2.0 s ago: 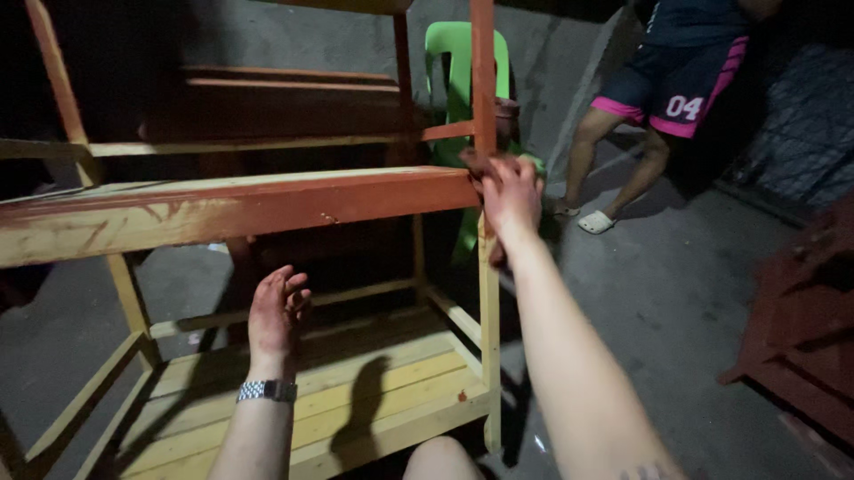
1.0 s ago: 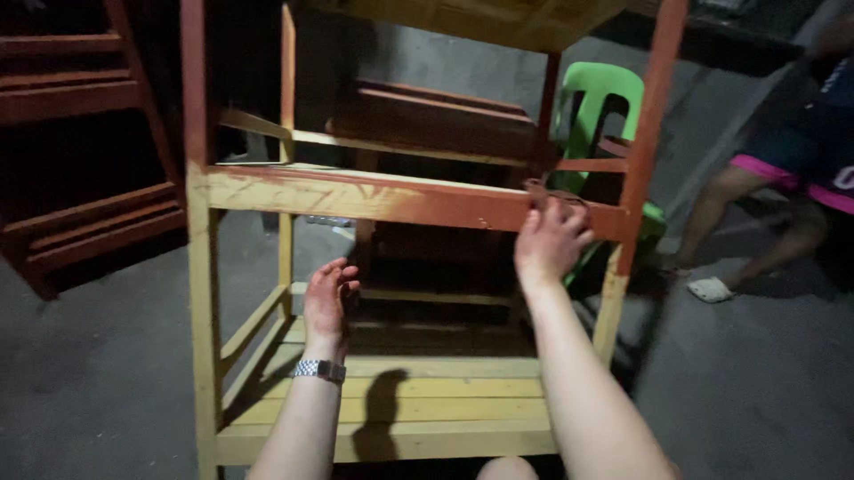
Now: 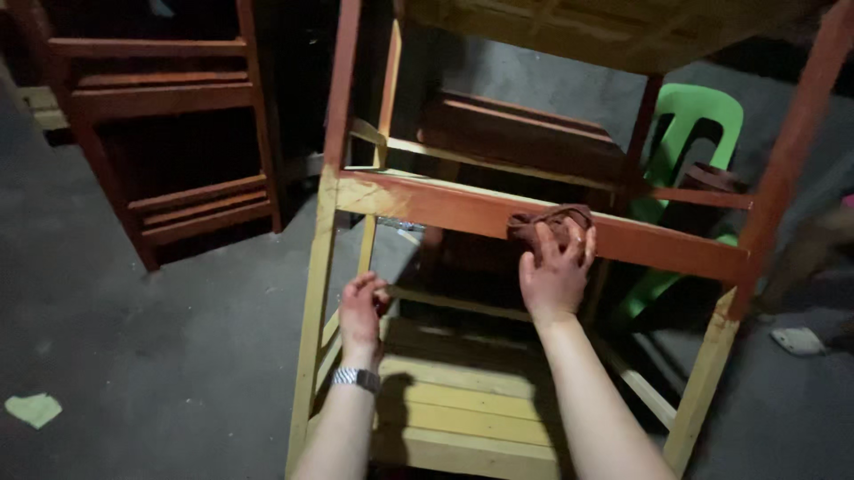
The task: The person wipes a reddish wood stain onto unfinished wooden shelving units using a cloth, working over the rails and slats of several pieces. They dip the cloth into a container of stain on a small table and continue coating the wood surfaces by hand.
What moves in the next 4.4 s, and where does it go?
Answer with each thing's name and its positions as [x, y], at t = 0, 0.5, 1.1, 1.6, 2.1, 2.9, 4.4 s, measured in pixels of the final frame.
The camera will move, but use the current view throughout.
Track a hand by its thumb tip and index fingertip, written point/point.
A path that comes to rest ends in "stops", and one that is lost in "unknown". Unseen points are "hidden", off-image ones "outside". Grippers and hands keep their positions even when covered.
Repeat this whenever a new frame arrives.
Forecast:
reddish-brown staining cloth: [551, 225] [367, 190] [315, 240] [328, 136] [307, 284] [434, 218] [360, 174]
left hand: [365, 280]/[373, 271] [335, 271]/[319, 250] [321, 298]/[320, 286] [340, 297]/[320, 280] [314, 322]/[310, 309] [334, 313]/[316, 293] [329, 312]/[312, 297]
right hand: [522, 253]/[532, 224] [344, 214]/[330, 187] [316, 268]/[304, 247] [322, 179]/[315, 150] [305, 314]/[300, 282] [415, 249]/[404, 210] [347, 217]/[333, 178]

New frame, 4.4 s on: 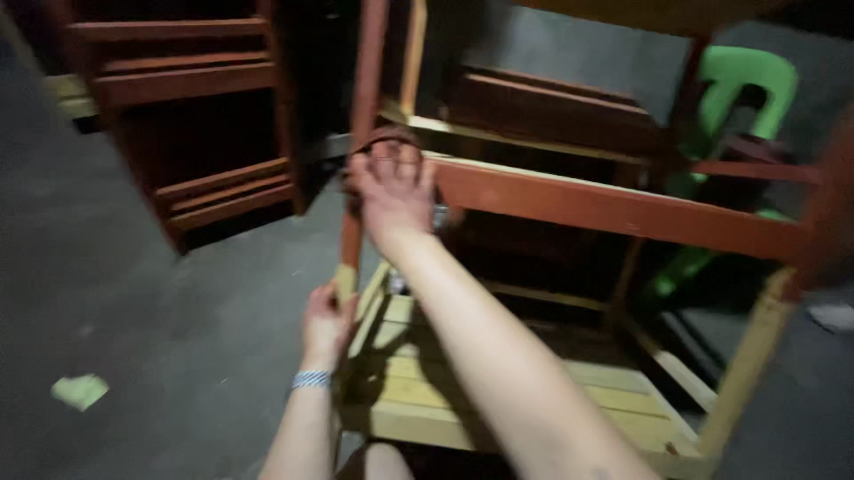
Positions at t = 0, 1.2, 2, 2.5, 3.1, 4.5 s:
reddish-brown staining cloth: [387, 153] [574, 296] [575, 265] [581, 256] [584, 254] [659, 229]
left hand: [358, 294]/[340, 279] [384, 312]/[375, 286] [456, 337]/[456, 316] [475, 340]/[478, 324] [472, 337]/[476, 325] [493, 349]/[497, 335]
right hand: [374, 198]/[360, 158] [569, 296]/[578, 271] [581, 266]/[606, 223] [573, 271]/[605, 223] [577, 273]/[603, 229] [639, 245]/[671, 215]

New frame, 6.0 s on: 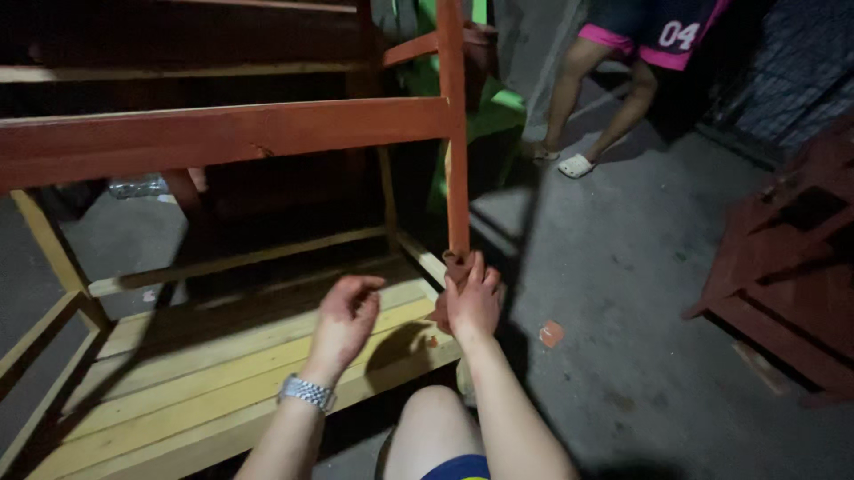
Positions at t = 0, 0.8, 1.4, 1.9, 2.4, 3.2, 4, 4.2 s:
reddish-brown staining cloth: [454, 283] [464, 244] [465, 177] [453, 195] [454, 199] [457, 208] [451, 196] [450, 196]
left hand: [375, 298]/[380, 285] [390, 193]/[395, 184] [437, 159]/[434, 156] [437, 142]/[436, 168] [429, 162]/[436, 177] [432, 172]/[417, 182] [430, 156]/[432, 158] [439, 150]/[443, 151]
right hand: [449, 275]/[481, 250] [508, 220]/[504, 211] [486, 149]/[514, 119] [462, 160]/[479, 129] [461, 164]/[479, 143] [476, 171]/[491, 158] [450, 191]/[469, 154] [467, 169]/[467, 156]

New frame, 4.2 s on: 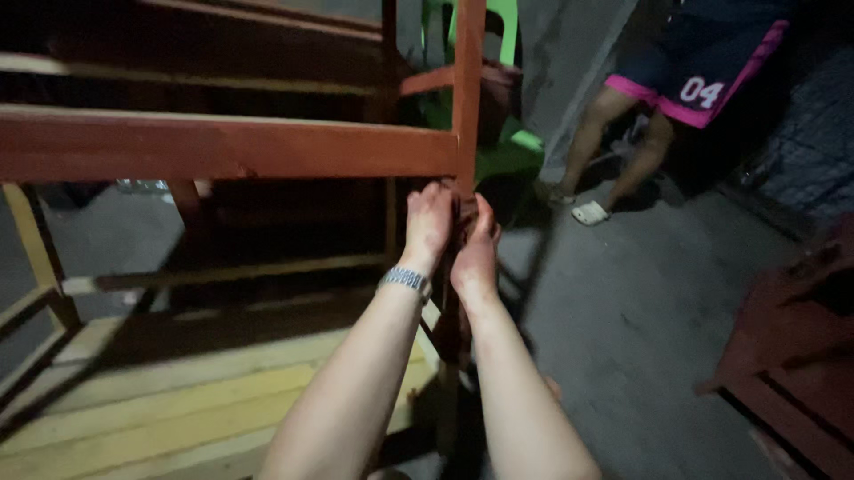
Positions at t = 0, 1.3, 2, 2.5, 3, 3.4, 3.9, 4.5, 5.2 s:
reddish-brown staining cloth: [458, 237] [452, 238] [469, 266] [473, 268] [475, 277] [463, 286] [467, 265] [458, 234] [447, 336]
left hand: [451, 189]/[456, 191] [427, 211]/[426, 208] [460, 182]/[457, 182] [467, 190]/[453, 182] [465, 198]/[455, 183] [454, 231]/[446, 228] [430, 218]/[429, 220] [452, 243]/[454, 231] [400, 343]/[387, 321]
right hand: [478, 212]/[481, 198] [459, 236]/[482, 198] [483, 213]/[483, 197] [483, 231]/[485, 207] [487, 234]/[492, 208] [481, 245]/[489, 219] [490, 223]/[512, 200] [464, 234]/[482, 219] [439, 341]/[484, 309]

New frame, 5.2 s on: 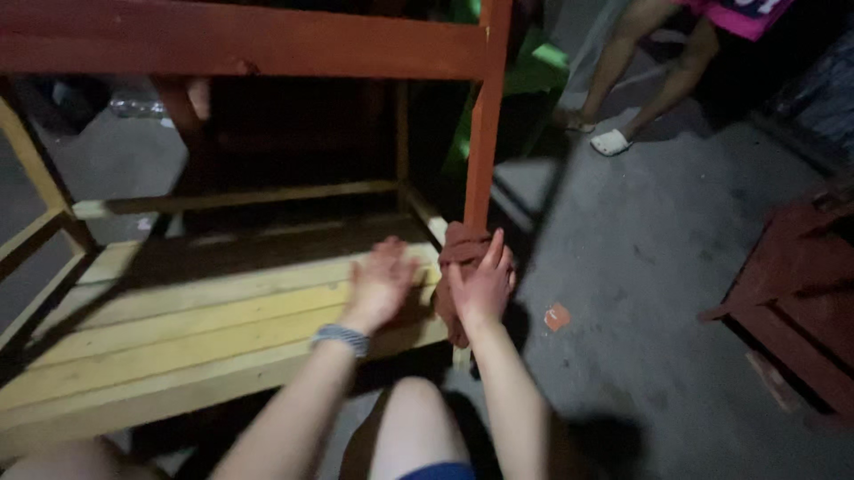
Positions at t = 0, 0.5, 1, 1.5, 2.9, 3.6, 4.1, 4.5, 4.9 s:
reddish-brown staining cloth: [462, 260] [466, 164] [464, 271] [469, 281] [534, 317] [492, 305] [488, 315] [490, 316] [525, 328]
left hand: [414, 266]/[400, 245] [337, 303]/[324, 284] [376, 365]/[352, 292] [380, 370]/[355, 296] [380, 371]/[347, 296] [379, 369]/[346, 294] [373, 370]/[346, 295] stops
right hand: [453, 264]/[501, 233] [471, 120]/[520, 76] [458, 287]/[507, 257] [478, 282]/[536, 250] [556, 308]/[544, 288] [487, 302]/[517, 289] [504, 296]/[525, 294] [501, 302]/[515, 301] [540, 310]/[528, 304]

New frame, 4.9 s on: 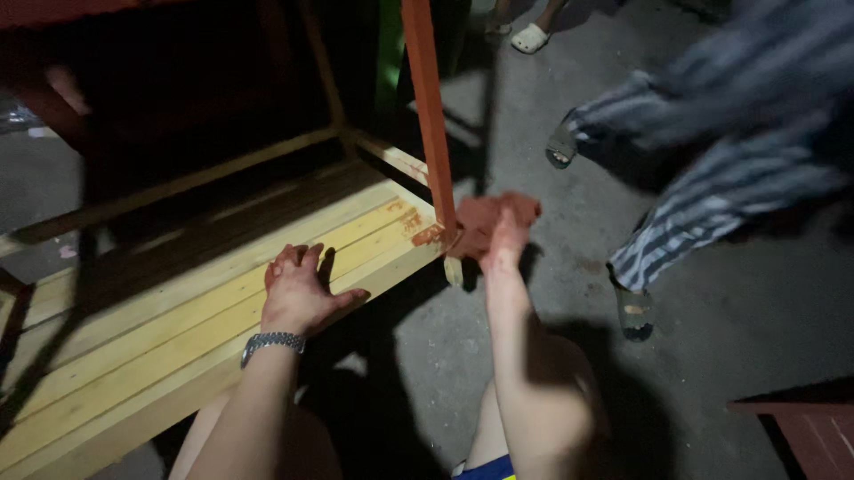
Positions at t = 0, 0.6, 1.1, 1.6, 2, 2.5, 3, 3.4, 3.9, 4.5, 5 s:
reddish-brown staining cloth: [488, 223] [450, 224] [418, 265] [380, 263] [417, 291] [409, 308] [408, 293] [404, 300] [411, 300] [422, 283] [439, 195]
left hand: [364, 298]/[316, 243] [360, 296]/[314, 243] [398, 263]/[383, 239] [349, 200]/[358, 202] [421, 234]/[404, 209] [407, 231]/[403, 225] [401, 233]/[390, 224] [405, 250]/[400, 245] [413, 244]/[406, 237] [417, 239]/[417, 227] [278, 240]/[277, 227]
right hand: [497, 201]/[485, 201] [457, 219]/[468, 208] [442, 249]/[427, 238] [386, 314]/[389, 302] [419, 297]/[411, 287] [411, 308]/[404, 300] [404, 310]/[398, 301] [406, 320]/[392, 307] [402, 303]/[395, 306] [421, 293]/[415, 279] [475, 192]/[464, 164]

